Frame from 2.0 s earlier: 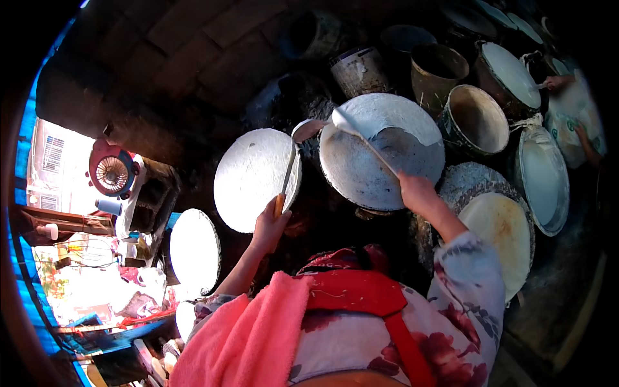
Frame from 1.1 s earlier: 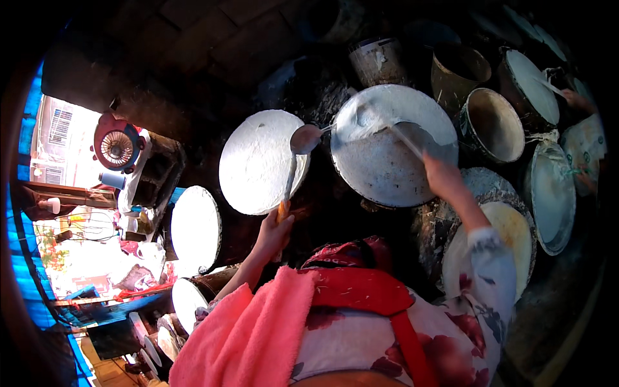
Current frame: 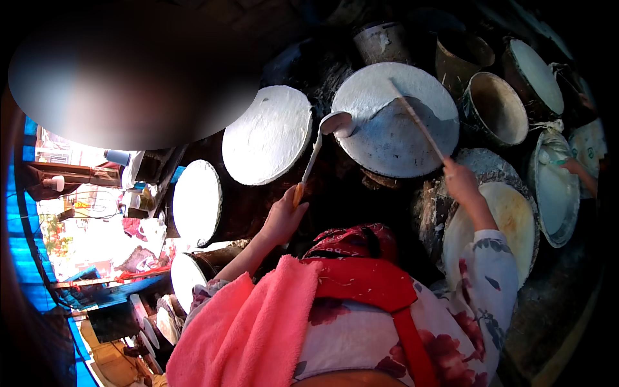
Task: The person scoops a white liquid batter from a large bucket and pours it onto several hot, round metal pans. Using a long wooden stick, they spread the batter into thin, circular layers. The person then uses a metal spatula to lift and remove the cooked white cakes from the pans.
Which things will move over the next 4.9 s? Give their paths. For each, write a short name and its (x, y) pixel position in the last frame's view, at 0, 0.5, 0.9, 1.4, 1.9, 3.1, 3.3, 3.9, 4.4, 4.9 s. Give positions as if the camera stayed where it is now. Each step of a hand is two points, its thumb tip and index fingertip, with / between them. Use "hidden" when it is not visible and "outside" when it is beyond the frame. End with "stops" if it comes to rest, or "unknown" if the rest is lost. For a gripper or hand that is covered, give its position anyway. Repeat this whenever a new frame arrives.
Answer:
metal ladle with orange handle: (311, 162) (316, 179) (282, 158) (276, 172) (290, 174) (299, 183) (291, 192) (304, 181) (310, 182) (312, 182)
long thin spatula with wooden handle: (421, 124) (411, 175) (359, 172) (383, 184) (380, 183) (445, 129) (446, 97) (430, 144) (419, 143) (433, 116)
left hand: (306, 205)/(297, 187) (297, 219)/(293, 195) (278, 200)/(280, 184) (271, 207)/(278, 202) (282, 206)/(291, 204) (293, 218)/(298, 218) (287, 226)/(293, 224) (293, 212)/(303, 214) (295, 210)/(306, 210) (301, 216)/(310, 211)
right hand: (445, 172)/(443, 163) (406, 236)/(407, 228) (355, 201)/(352, 198) (373, 217)/(369, 214) (380, 230)/(379, 228) (452, 173)/(453, 175) (461, 131)/(462, 134) (430, 189)/(431, 185) (422, 190)/(424, 188) (437, 160)/(440, 157)

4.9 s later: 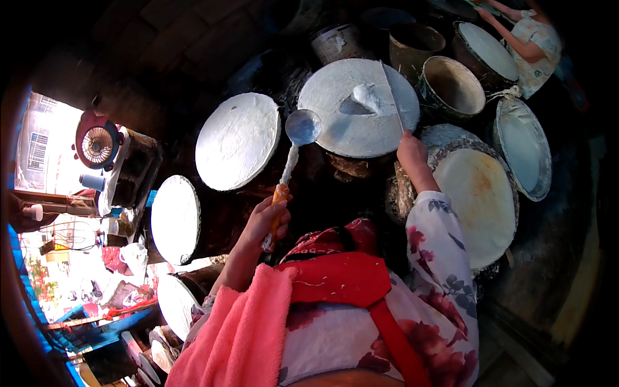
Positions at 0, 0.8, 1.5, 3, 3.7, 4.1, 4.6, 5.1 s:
metal ladle with orange handle: (289, 168) (290, 154) (301, 137) (252, 283) (260, 381) outside outside outside
long thin spatula with wooden handle: (394, 100) (371, 131) (345, 140) (389, 166) (254, 291) (281, 384) (227, 356) (277, 381)
left hand: (283, 201)/(291, 198) (289, 185)/(290, 187) (302, 165)/(300, 165) (265, 299)/(270, 297) (284, 382)/(281, 373) outside outside outside
right hand: (404, 139)/(406, 136) (410, 170)/(407, 154) (348, 186)/(351, 182) (390, 186)/(392, 182) (294, 284)/(287, 278) (280, 361)/(278, 359) (240, 358)/(240, 355) (283, 365)/(284, 359)

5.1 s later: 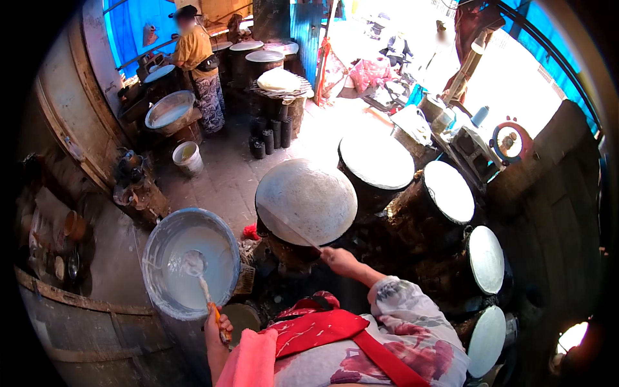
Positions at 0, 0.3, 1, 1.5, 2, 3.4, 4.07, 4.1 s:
metal ladle with orange handle: (206, 291) (206, 288) (197, 294) (210, 267) (222, 298) (225, 202) (332, 192) (330, 190)
long thin spatula with wooden handle: (295, 230) (292, 254) (336, 254) (308, 267) (301, 269) (335, 220) (354, 212) (353, 212)
left hand: (209, 306)/(218, 308) (206, 301)/(217, 303) (203, 307)/(213, 308) (211, 288)/(204, 284) (220, 308)/(227, 311) (228, 222)/(236, 226) (335, 215)/(327, 205) (332, 215)/(324, 204)
right hand: (326, 251)/(326, 252) (320, 275)/(319, 271) (343, 279)/(340, 275) (343, 298)/(341, 293) (332, 302)/(331, 299) (348, 255)/(344, 254) (354, 240)/(351, 236) (353, 240)/(350, 235)

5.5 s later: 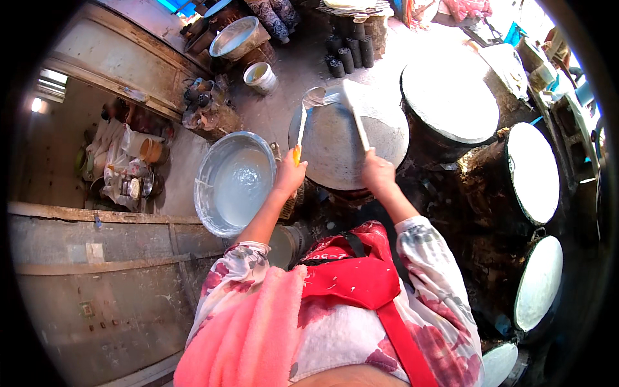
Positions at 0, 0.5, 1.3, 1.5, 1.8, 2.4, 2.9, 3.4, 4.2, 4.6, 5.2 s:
metal ladle with orange handle: (301, 133) (282, 148) (262, 173) (261, 173) (260, 182) (265, 192) (277, 193) (265, 193) (238, 200) (249, 197) (285, 186)
long thin spatula with wooden handle: (358, 121) (346, 117) (347, 107) (328, 121) (345, 100) (336, 145) (382, 143) (354, 180) (359, 196) (352, 209) (376, 187)
left hand: (305, 162)/(297, 147) (290, 177)/(282, 170) (272, 198)/(269, 194) (270, 196)/(268, 194) (269, 205)/(267, 203) (275, 217)/(273, 218) (283, 228)/(278, 217) (266, 223)/(255, 203) (239, 228)/(245, 223) (249, 224)/(257, 218) (281, 213)/(290, 209)
right hand: (371, 160)/(375, 152) (374, 154)/(373, 140) (380, 140)/(377, 130) (370, 143)/(367, 136) (377, 124)/(376, 117) (386, 153)/(376, 148) (412, 172)/(406, 165) (362, 230)/(361, 225) (357, 232)/(355, 234) (363, 239)/(363, 240) (392, 216)/(395, 217)

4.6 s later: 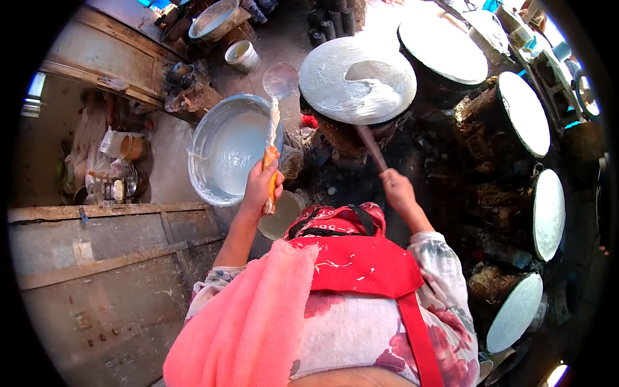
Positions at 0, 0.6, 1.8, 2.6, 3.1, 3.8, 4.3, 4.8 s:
metal ladle with orange handle: (273, 131) (314, 115) (328, 100) (311, 112) (309, 108) (276, 117) (218, 153) (225, 158)
long thin spatula with wooden handle: (372, 147) (394, 124) (404, 80) (390, 100) (352, 99) (309, 80) (377, 128) (326, 178)
left hand: (274, 160)/(281, 156) (313, 142)/(319, 140) (327, 126)/(334, 126) (318, 138)/(316, 139) (315, 129)/(313, 132) (271, 132)/(285, 132) (216, 169)/(227, 165) (222, 170)/(231, 167)
right hand: (388, 175)/(387, 178) (414, 149)/(415, 151) (424, 113)/(425, 116) (406, 139)/(408, 143) (377, 132)/(380, 135) (340, 136)/(343, 134) (381, 137)/(385, 140) (372, 204)/(377, 202)

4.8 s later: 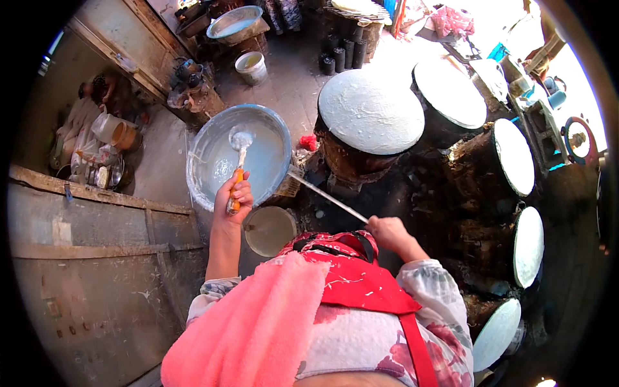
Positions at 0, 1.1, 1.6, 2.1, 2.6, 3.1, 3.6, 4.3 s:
metal ladle with orange handle: (241, 163) (430, 154) (434, 124) (410, 124) (397, 123) (397, 115) (440, 166) (463, 179)
long thin spatula with wooden handle: (331, 198) (455, 195) (490, 130) (486, 98) (485, 55) (548, 186) hidden (452, 332)
thin round white cake: (450, 93) (450, 93) (450, 93) (450, 93) (453, 76) (489, 168) outside (400, 381)
left hand: (235, 174)/(246, 173) (410, 162)/(422, 170) (427, 142)/(432, 145) (408, 151)/(415, 150) (395, 151)/(402, 148) (384, 131)/(389, 136) (419, 158)/(421, 169) (445, 166)/(445, 181)
right hand: (372, 227)/(376, 226) (442, 224)/(440, 228) (484, 151)/(481, 158) (474, 114)/(473, 119) (476, 70)/(475, 73) (518, 194)/(517, 190) outside (413, 347)/(412, 352)

